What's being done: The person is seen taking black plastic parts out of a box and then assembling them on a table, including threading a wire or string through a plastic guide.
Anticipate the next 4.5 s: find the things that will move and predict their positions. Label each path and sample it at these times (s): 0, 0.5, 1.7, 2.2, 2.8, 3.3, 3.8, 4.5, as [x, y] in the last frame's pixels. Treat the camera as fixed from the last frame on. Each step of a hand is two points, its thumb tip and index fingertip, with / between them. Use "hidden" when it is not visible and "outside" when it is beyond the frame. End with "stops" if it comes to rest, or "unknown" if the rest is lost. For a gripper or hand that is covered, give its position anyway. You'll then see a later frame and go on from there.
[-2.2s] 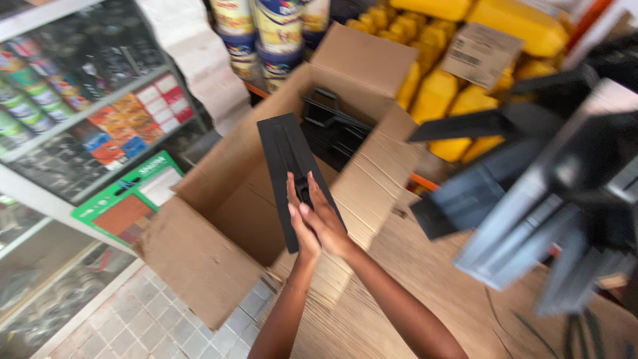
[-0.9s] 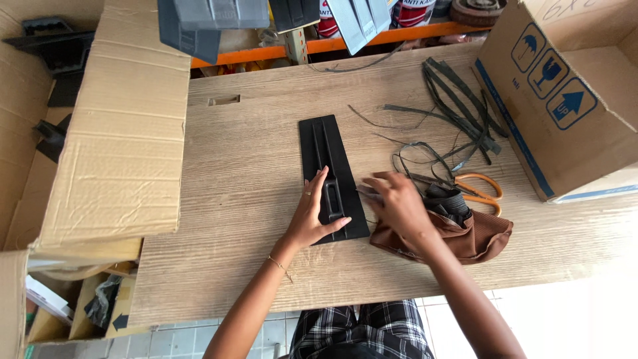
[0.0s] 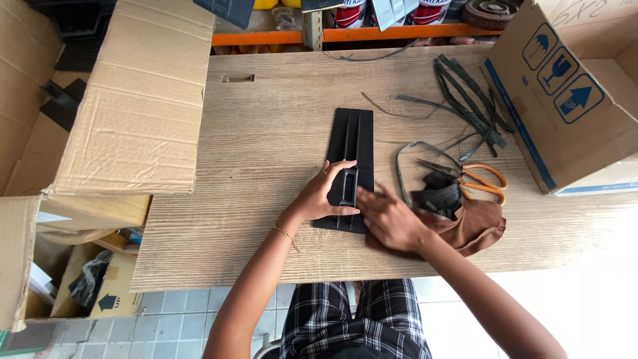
brown and black cloth: [449, 221] [450, 217] [446, 230] [448, 218] [442, 210] [432, 206] [438, 211] [417, 195]
left hand: [355, 217]/[353, 162] [357, 216]/[356, 166] [357, 223]/[358, 174] [356, 224]/[358, 173] [363, 213]/[361, 171] [363, 210]/[359, 173] [362, 212]/[362, 174] [363, 211]/[359, 166]
right hand: [368, 215]/[357, 196] [376, 214]/[361, 192] [364, 253]/[360, 222] [374, 223]/[366, 194] [371, 182]/[362, 159] [378, 161]/[367, 143] [378, 191]/[367, 171] [385, 148]/[371, 126]

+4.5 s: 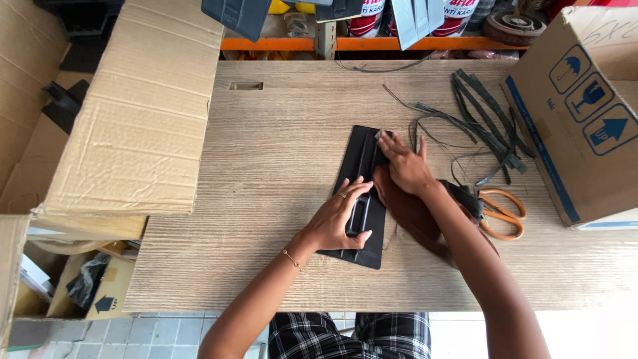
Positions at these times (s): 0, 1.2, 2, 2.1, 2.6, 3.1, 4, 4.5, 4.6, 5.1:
brown and black cloth: [430, 217] [454, 247] [464, 253] [460, 256] [458, 257] [467, 248] [441, 213] [453, 239] [449, 230] [438, 216]
left hand: [371, 235]/[369, 185] [373, 224]/[368, 181] [375, 225]/[371, 183] [374, 223]/[370, 182] [371, 220]/[370, 181] [370, 226]/[373, 184] [372, 228]/[375, 186] [377, 220]/[357, 180] [376, 221]/[357, 179] [374, 227]/[358, 182]
right hand: [396, 162]/[382, 139] [368, 228]/[370, 213] [386, 247]/[381, 217] [381, 267]/[371, 238] [381, 267]/[363, 240] [392, 232]/[375, 212] [400, 151]/[400, 128] [392, 188]/[386, 162] [392, 178]/[388, 152] [398, 149]/[400, 126]

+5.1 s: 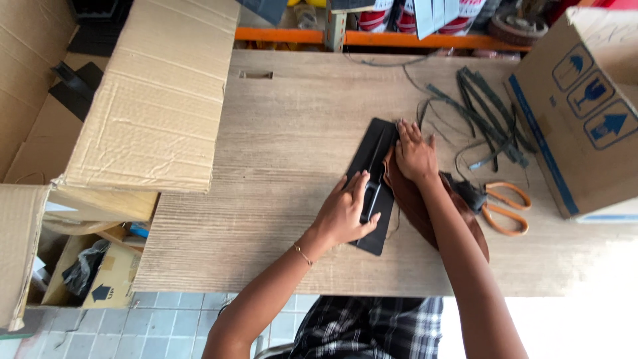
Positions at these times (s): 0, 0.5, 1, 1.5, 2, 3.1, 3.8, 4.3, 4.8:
black plastic trowel: [373, 184] [377, 187] [374, 190] [372, 185] [373, 180] [347, 187] [353, 183] stops
brown and black cloth: [436, 207] [434, 211] [435, 209] [444, 215] [434, 223] [460, 241] [466, 244] [455, 240] [450, 238]
left hand: [377, 214]/[363, 170] [378, 218]/[364, 175] [368, 224]/[360, 178] [363, 212]/[362, 170] [359, 205]/[357, 162] [342, 164]/[311, 145] [345, 157]/[331, 153] [350, 150]/[325, 122] [351, 149]/[325, 118]
right hand: [399, 142]/[402, 120] [388, 155]/[383, 145] [396, 146]/[388, 138] [403, 155]/[400, 145] [371, 185]/[361, 167] [381, 231]/[385, 189] [386, 238]/[385, 197] [368, 250]/[365, 202] [361, 242]/[360, 198]

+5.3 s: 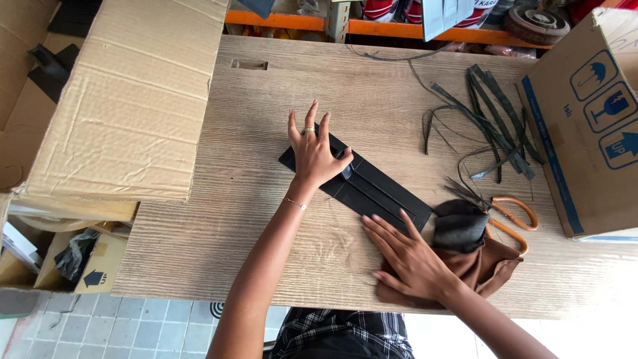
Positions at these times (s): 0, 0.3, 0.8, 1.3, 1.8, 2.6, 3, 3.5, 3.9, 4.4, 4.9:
black plastic trowel: [355, 182] [355, 181] [355, 182] [354, 183] [351, 195] [344, 194] [348, 199] [338, 201] stops
brown and black cloth: [456, 256] [471, 263] [446, 251] [451, 256] [474, 256] [458, 251] [437, 234] [437, 228] [435, 233] [428, 203] [425, 202]
left hand: [348, 146]/[325, 113] [348, 147]/[328, 115] [348, 148]/[331, 118] [348, 149]/[330, 120] [351, 156]/[344, 117] [361, 152]/[335, 114] [364, 159]/[342, 119] [362, 159]/[346, 122] stops
right hand: [371, 274]/[368, 224] [405, 276]/[405, 233] [363, 216]/[361, 184] [394, 231]/[387, 204] [424, 250]/[412, 239] [373, 245]/[364, 214] [371, 197]/[357, 173] [373, 194]/[362, 166] [365, 206]/[355, 178] [368, 156]/[371, 132] [370, 152]/[374, 129]

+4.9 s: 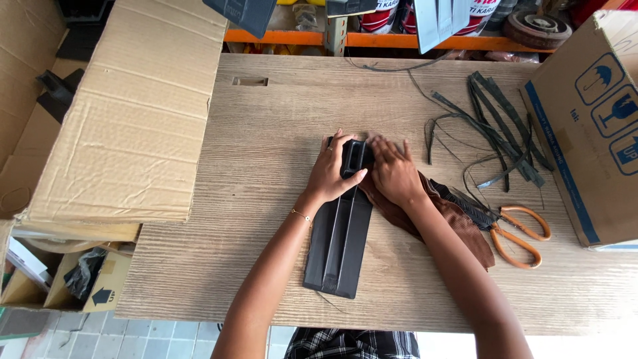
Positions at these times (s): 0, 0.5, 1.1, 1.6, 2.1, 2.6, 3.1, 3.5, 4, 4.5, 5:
black plastic trowel: [343, 215] [341, 216] [340, 216] [340, 216] [343, 212] [343, 213] [342, 213] [344, 213] [343, 211] [325, 193] [330, 190]
brown and black cloth: [434, 211] [434, 214] [433, 215] [448, 260] [452, 261] [437, 218] [456, 250] [454, 261] [449, 217] [478, 246] [485, 265]
left hand: [368, 173]/[351, 135] [367, 174]/[352, 136] [367, 173]/[351, 136] [364, 169]/[347, 134] [367, 167]/[350, 132] [367, 169]/[351, 133] [367, 168]/[351, 133] [368, 169]/[351, 134] [368, 168]/[353, 133] [368, 175]/[383, 150] [408, 187]/[381, 149]
right hand: [375, 163]/[378, 139] [369, 176]/[365, 153] [371, 171]/[373, 145] [370, 271]/[355, 229] [369, 299]/[344, 269] [360, 185]/[360, 164] [368, 257]/[355, 216] [370, 310]/[345, 270] [378, 177]/[374, 150] [406, 206]/[400, 176] [403, 252]/[401, 218]

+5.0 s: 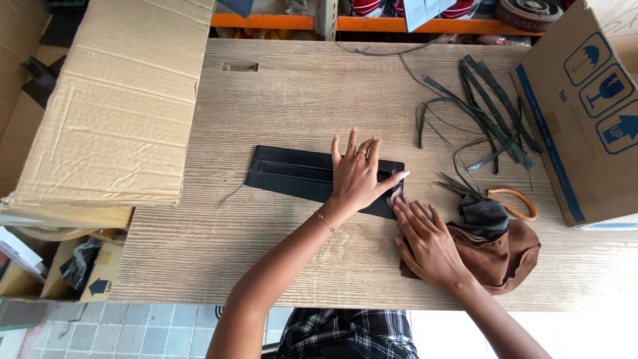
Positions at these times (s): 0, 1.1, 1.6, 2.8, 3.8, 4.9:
black plastic trowel: [325, 178] [334, 171] [336, 184] [336, 194] stops
brown and black cloth: [478, 249] [475, 236] [461, 243] [432, 227] [421, 223] [422, 225]
left hand: [403, 174]/[376, 136] [386, 195]/[398, 147] [357, 239]/[378, 177] [345, 249]/[335, 171] [341, 247]/[337, 173] [342, 244]/[335, 170]
right hand: [399, 238]/[396, 205] [392, 213]/[389, 184] [376, 262]/[363, 239] [364, 185]/[355, 161] [362, 177]/[357, 159] [357, 178]/[367, 151]

